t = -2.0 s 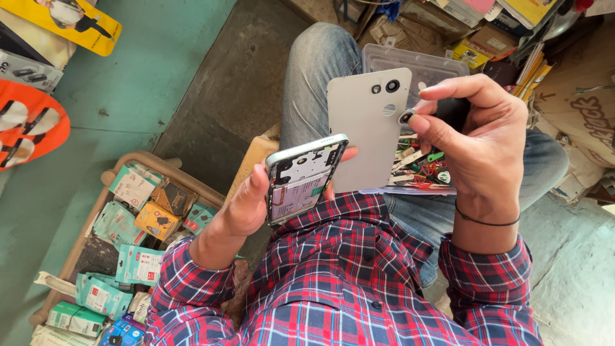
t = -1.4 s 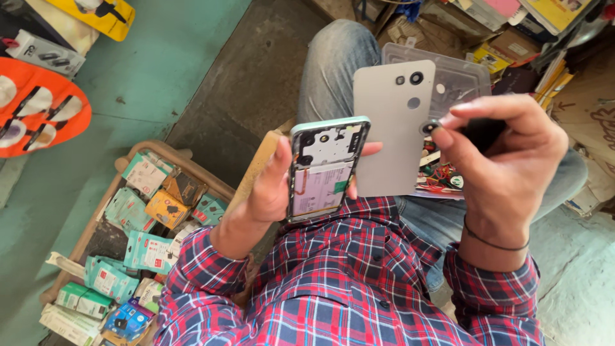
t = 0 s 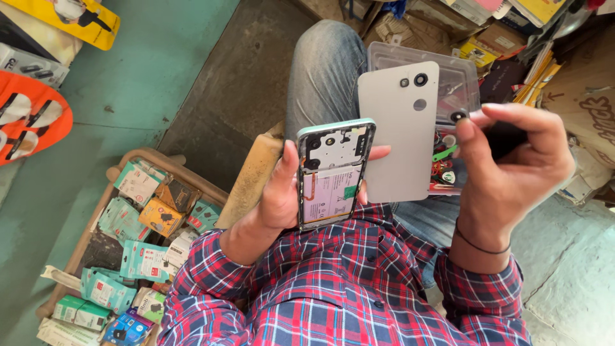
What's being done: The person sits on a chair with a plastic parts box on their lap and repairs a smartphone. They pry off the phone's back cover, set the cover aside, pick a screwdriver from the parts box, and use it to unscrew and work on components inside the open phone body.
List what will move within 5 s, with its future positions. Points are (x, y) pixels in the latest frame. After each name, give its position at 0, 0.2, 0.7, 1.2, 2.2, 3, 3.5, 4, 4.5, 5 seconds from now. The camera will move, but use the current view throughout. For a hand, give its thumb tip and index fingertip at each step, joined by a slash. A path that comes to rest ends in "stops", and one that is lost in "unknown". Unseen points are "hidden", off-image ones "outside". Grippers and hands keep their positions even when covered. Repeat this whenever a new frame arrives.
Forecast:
opened smartphone body: (332, 175) (333, 178) (334, 180) (341, 184) (347, 186) (328, 177) (319, 174) stops
light green phone back cover: (397, 133) (403, 137) (407, 143) (403, 142) (409, 145) (417, 139) (439, 148) (420, 154) (398, 159) (393, 161)
small round black camera lens: (459, 116) (451, 107) (442, 114) (433, 121) (431, 126) (438, 149) (427, 190) (431, 186) (417, 155) hidden
flat black pry tool: (504, 139) (476, 121) (461, 117) (480, 129) (477, 126) (484, 173) (452, 239) (456, 200) (460, 166) (459, 162)
left hand: (281, 141)/(364, 128) (280, 146)/(366, 133) (283, 150)/(367, 139) (296, 172)/(375, 156) (306, 188)/(384, 167) (275, 160)/(365, 129) (258, 155)/(359, 137) (253, 152)/(351, 130) (266, 149)/(355, 127) (260, 134)/(351, 129)
right hand: (461, 122)/(493, 112) (444, 115)/(465, 102) (441, 123)/(454, 105) (441, 128)/(462, 114) (434, 125)/(457, 90) (449, 150)/(478, 148) (423, 208)/(415, 215) (427, 209)/(443, 207) (426, 161)/(444, 140) (428, 156)/(444, 139)

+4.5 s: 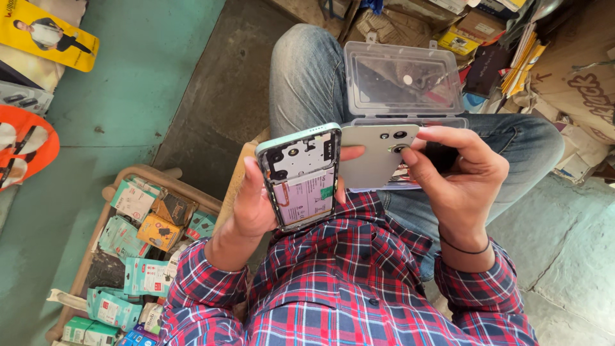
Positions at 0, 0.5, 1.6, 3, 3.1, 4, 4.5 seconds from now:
opened smartphone body: (302, 178) (300, 174) (308, 175) (287, 177) (284, 177) (307, 181) (307, 177)
light green phone back cover: (377, 156) (373, 158) (378, 154) (432, 117) (440, 111) (442, 108) (441, 117)
small round black camera lens: (399, 149) hidden (396, 152) (413, 175) (414, 171) (406, 168) (407, 170)
flat black pry tool: (441, 157) (440, 153) (435, 152) (458, 206) (458, 205) (483, 173) (489, 177)
left hand: (241, 159)/(332, 128) (234, 144)/(327, 129) (248, 154)/(337, 125) (213, 147)/(327, 152) (211, 147)/(321, 142) (241, 144)/(337, 134) (246, 133)/(343, 127)
right hand: (408, 154)/(423, 132) (410, 149)/(424, 131) (397, 157)/(416, 127) (417, 177)/(419, 179) (416, 170)/(416, 173) (448, 140)/(444, 148) (472, 143)/(457, 144)

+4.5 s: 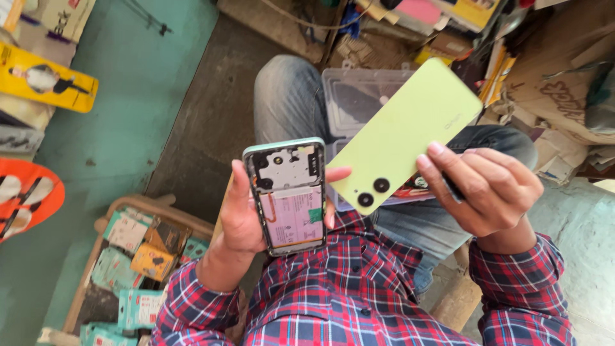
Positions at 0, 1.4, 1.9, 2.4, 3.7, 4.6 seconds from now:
opened smartphone body: (288, 197) (306, 154) (309, 157) (313, 149) (327, 155) (293, 161)
flat black pry tool: (453, 186) hidden hidden hidden (383, 169) hidden
left hand: (230, 160)/(319, 149) (241, 106)/(346, 106) (245, 109)/(343, 102) (253, 104)/(366, 117) (270, 113)/(369, 129) (230, 126)/(335, 134)

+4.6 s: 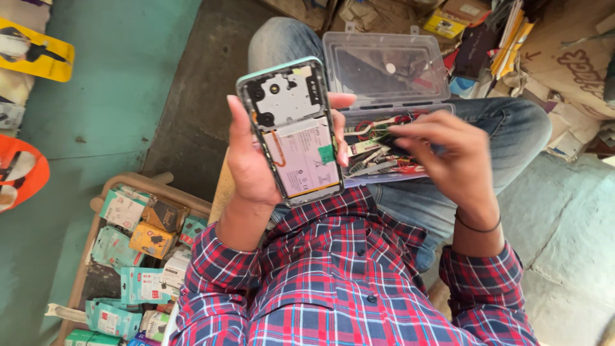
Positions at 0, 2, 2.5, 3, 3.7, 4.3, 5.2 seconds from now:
opened smartphone body: (294, 135) (279, 137) (269, 129) (290, 147) (324, 177) (332, 191) (339, 201)
teal precision screwdriver: hidden hidden hidden hidden (433, 87) (442, 119) (396, 148)
left hand: (224, 95)/(340, 104) (213, 101)/(324, 102) (202, 91)/(309, 94) (226, 104)/(326, 107) (270, 130)/(337, 100) (283, 144)/(338, 120) (298, 148)/(349, 137)

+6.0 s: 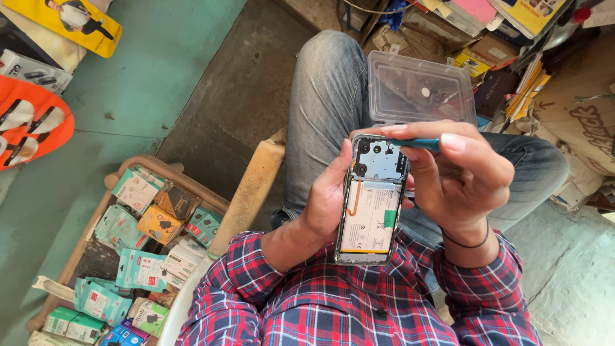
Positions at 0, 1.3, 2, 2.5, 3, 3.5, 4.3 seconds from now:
teal precision screwdriver: (419, 143) (423, 146) (436, 144) (432, 146) (444, 137) (438, 145) (456, 140)
left hand: (341, 139)/(385, 133) (350, 139)/(403, 145) (351, 141)/(403, 142) (352, 144)/(407, 141) (351, 144)/(405, 142) (350, 142)/(402, 149) (350, 144)/(404, 143)
right hand: (410, 148)/(457, 137) (414, 152)/(457, 139) (431, 134)/(490, 121) (429, 149)/(480, 132) (430, 145)/(491, 122) (422, 156)/(480, 136) (429, 149)/(523, 132)

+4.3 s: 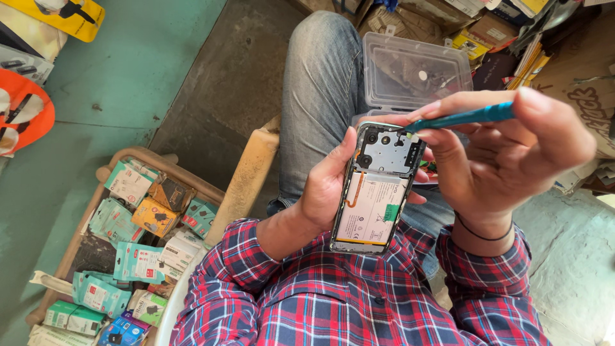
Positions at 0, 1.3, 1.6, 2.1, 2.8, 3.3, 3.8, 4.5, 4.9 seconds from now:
teal precision screwdriver: (457, 118) (420, 138) (406, 140) (422, 120) (417, 125) (435, 118) (437, 122) (458, 126) (456, 131)
left hand: (347, 127)/(402, 125) (350, 132)/(392, 122) (355, 123)/(391, 123) (353, 123)/(402, 130) (356, 123)/(405, 133) stops
right hand: (429, 129)/(528, 107) (379, 142)/(467, 138) (393, 140)/(453, 143) (399, 126)/(485, 104) (409, 119)/(475, 101) (407, 129)/(503, 106) (411, 127)/(489, 107) (427, 125)/(548, 121) (428, 130)/(540, 132)

